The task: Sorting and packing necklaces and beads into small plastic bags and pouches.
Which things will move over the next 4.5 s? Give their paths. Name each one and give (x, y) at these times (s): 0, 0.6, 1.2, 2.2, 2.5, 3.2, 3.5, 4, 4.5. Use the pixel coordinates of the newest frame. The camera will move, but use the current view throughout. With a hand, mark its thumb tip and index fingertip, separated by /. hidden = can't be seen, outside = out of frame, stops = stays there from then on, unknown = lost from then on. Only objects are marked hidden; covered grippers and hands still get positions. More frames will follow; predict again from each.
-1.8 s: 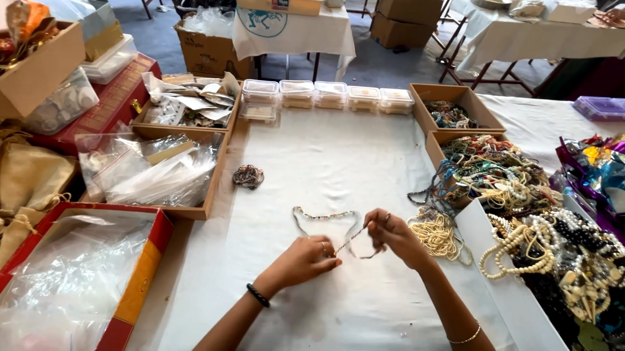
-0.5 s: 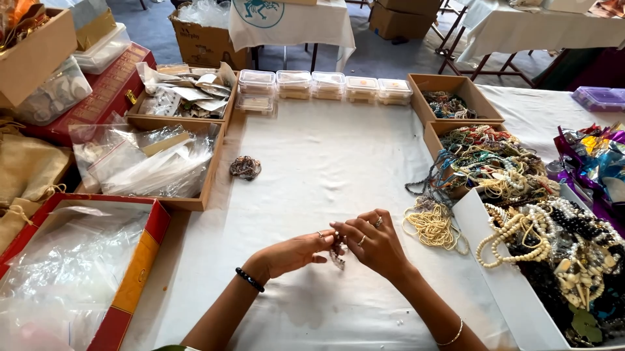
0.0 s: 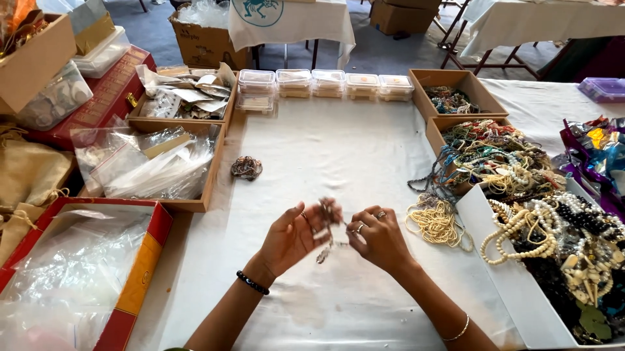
dark multicolored bead necklace: (327, 222) (338, 217) (346, 239) (363, 216) (368, 217) (375, 218) (361, 234) (341, 229) (350, 229)
small clear zip bag: hidden hidden hidden hidden hidden hidden (97, 201) (288, 218) (319, 237)
left hand: (302, 201)/(331, 213) (322, 220)/(337, 223) (343, 250)/(348, 248) (356, 212)/(367, 211) (365, 247)/(363, 242) (119, 186)/(117, 185) (75, 195)/(82, 195) (276, 197)/(276, 192) (313, 219)/(318, 220)
right hand: (351, 233)/(351, 227) (355, 227)/(356, 222) (347, 225)/(349, 219) (353, 226)/(328, 229) (365, 233)/(351, 230) (363, 192)/(357, 192) (358, 215)/(345, 216) (317, 237)/(318, 223) (334, 227)/(331, 230)

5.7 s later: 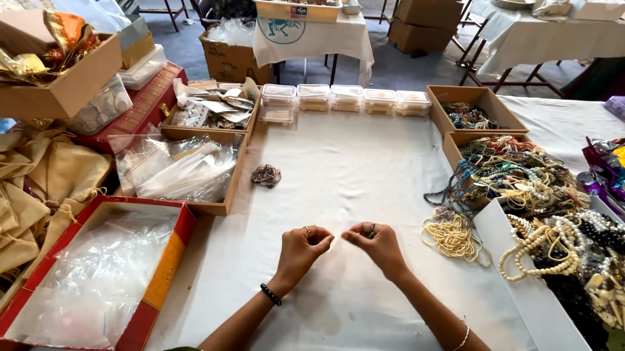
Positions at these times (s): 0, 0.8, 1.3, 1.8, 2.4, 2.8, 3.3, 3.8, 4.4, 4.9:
dark multicolored bead necklace: (365, 232) (365, 233) (364, 235) (362, 236) (330, 247) (357, 244) (345, 237) (348, 239) (352, 243) (346, 245)
small clear zip bag: (337, 250) (347, 240) (346, 242) (349, 249) (332, 242) (355, 236) (347, 233) (350, 226) (350, 236) (344, 231)
left hand: (332, 238)/(331, 236) (346, 249)/(343, 239) (350, 263)/(342, 221) (362, 269)/(351, 233) (356, 250)/(327, 207) (348, 244)/(349, 237) (332, 227)/(343, 228) (327, 231)/(329, 216) (336, 236)/(340, 233) (335, 232)/(343, 234)
right hand: (347, 232)/(348, 235) (347, 234)/(348, 241) (347, 234)/(353, 244) (379, 212)/(367, 202) (344, 246)/(344, 237) (368, 224)/(370, 210) (356, 236)/(356, 230) (351, 248)/(355, 235) (358, 232)/(355, 232) (360, 231)/(356, 230)

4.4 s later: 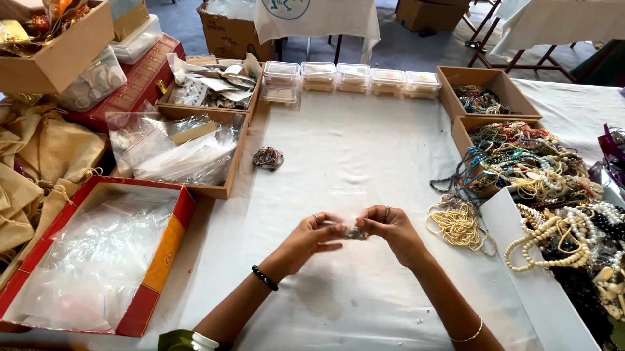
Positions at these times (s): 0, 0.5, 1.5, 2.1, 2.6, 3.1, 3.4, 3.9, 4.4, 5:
dark multicolored bead necklace: (354, 233) (348, 235) (346, 249) (342, 237) (349, 234) (349, 235) (345, 232) (348, 223) (345, 227) (339, 218)
small clear zip bag: (353, 226) (346, 221) (347, 238) (344, 228) (347, 224) (348, 227) (344, 227) (348, 221) (345, 223) (338, 218)
left hand: (339, 226)/(343, 222) (338, 221)/(346, 223) (328, 216)/(344, 214) (334, 219)/(341, 212) (339, 223)/(341, 209) (337, 223)/(346, 222) (330, 222)/(343, 217) (331, 216)/(338, 211) (335, 226)/(341, 211) (321, 212)/(334, 214)
right hand: (361, 222)/(358, 223) (363, 222)/(359, 220) (367, 221)/(356, 217) (360, 220)/(352, 213) (363, 221)/(359, 216) (364, 219)/(362, 210) (363, 222)/(361, 221) (357, 228)/(353, 228) (355, 229)/(350, 217) (354, 233)/(348, 228)

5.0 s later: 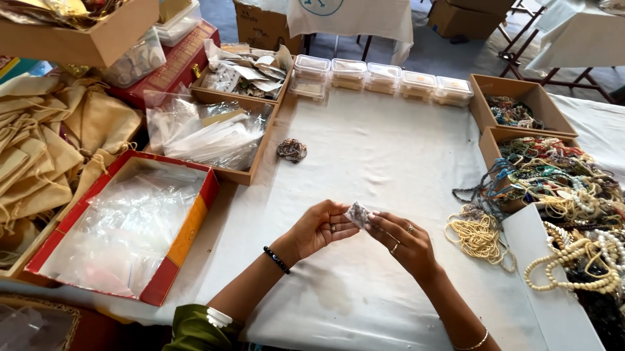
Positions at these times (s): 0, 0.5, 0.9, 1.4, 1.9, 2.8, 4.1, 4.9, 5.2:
dark multicolored bead necklace: (359, 214) (362, 216) (357, 209) (356, 215) (370, 208) (382, 201) hidden hidden hidden
small clear zip bag: (358, 214) (362, 216) (358, 210) (357, 215) (371, 209) (382, 201) hidden hidden hidden
beige drawstring pouch: hidden hidden hidden hidden (163, 87) (342, 183) (349, 203) stops
left hand: (342, 206)/(355, 210) (345, 204)/(353, 207) (270, 173)/(270, 163) (36, 133)/(38, 128) (170, 135)/(179, 110) (354, 213)/(351, 204) (376, 225)/(373, 220) (371, 228)/(364, 226) (360, 229)/(353, 229)
right hand: (373, 230)/(368, 225) (376, 218)/(369, 210) (378, 213)/(368, 213) (376, 215)/(369, 216) (390, 210)/(379, 210) (400, 202)/(393, 202) (382, 214)/(383, 213) (374, 222)/(377, 217) (368, 229)/(364, 222)

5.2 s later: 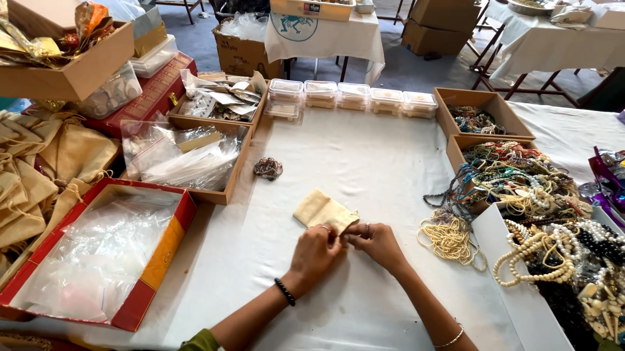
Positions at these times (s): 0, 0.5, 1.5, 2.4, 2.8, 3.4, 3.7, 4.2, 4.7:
beige drawstring pouch: (325, 214) (324, 212) (323, 210) (315, 212) (305, 210) (321, 230) (327, 227) (331, 231) (341, 220)
left hand: (340, 239)/(334, 239) (331, 240)/(326, 238) (326, 240)/(324, 235) (320, 239)/(321, 230) (312, 233)/(305, 202) (320, 236)/(323, 241) (313, 230)/(320, 228) (332, 245)/(338, 246) (333, 216)/(338, 211)
right hand: (349, 238)/(345, 232) (339, 243)/(337, 236) (354, 245)/(343, 240) (312, 269)/(323, 249) (322, 227)/(316, 226) (317, 214)/(315, 207) (325, 214)/(319, 205) (330, 215)/(324, 198) (362, 208)/(360, 194)

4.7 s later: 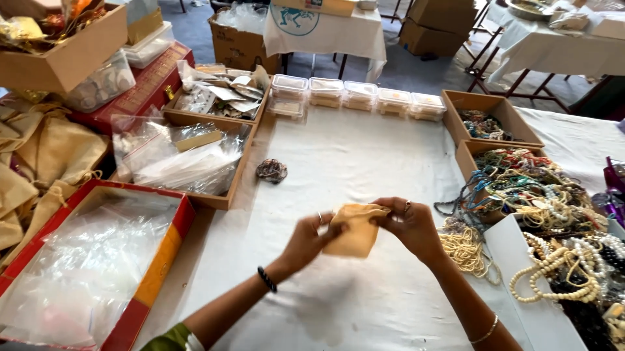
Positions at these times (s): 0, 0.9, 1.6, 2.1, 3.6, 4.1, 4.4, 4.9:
beige drawstring pouch: (353, 231) (345, 215) (348, 219) (350, 222) (352, 231) (352, 229) (353, 230) (354, 241)
left hand: (345, 227)/(349, 221) (321, 247)/(307, 234) (306, 241)/(301, 238) (343, 245)/(345, 242) (344, 242)/(345, 231) (342, 253)/(341, 243) (347, 249)/(343, 238) (338, 231)/(332, 225)
right hand: (375, 219)/(372, 204) (373, 243)/(365, 235) (393, 246)/(391, 242) (359, 247)/(357, 242) (364, 242)/(360, 233) (369, 253)/(365, 243) (374, 243)/(371, 236) (368, 227)/(368, 229)

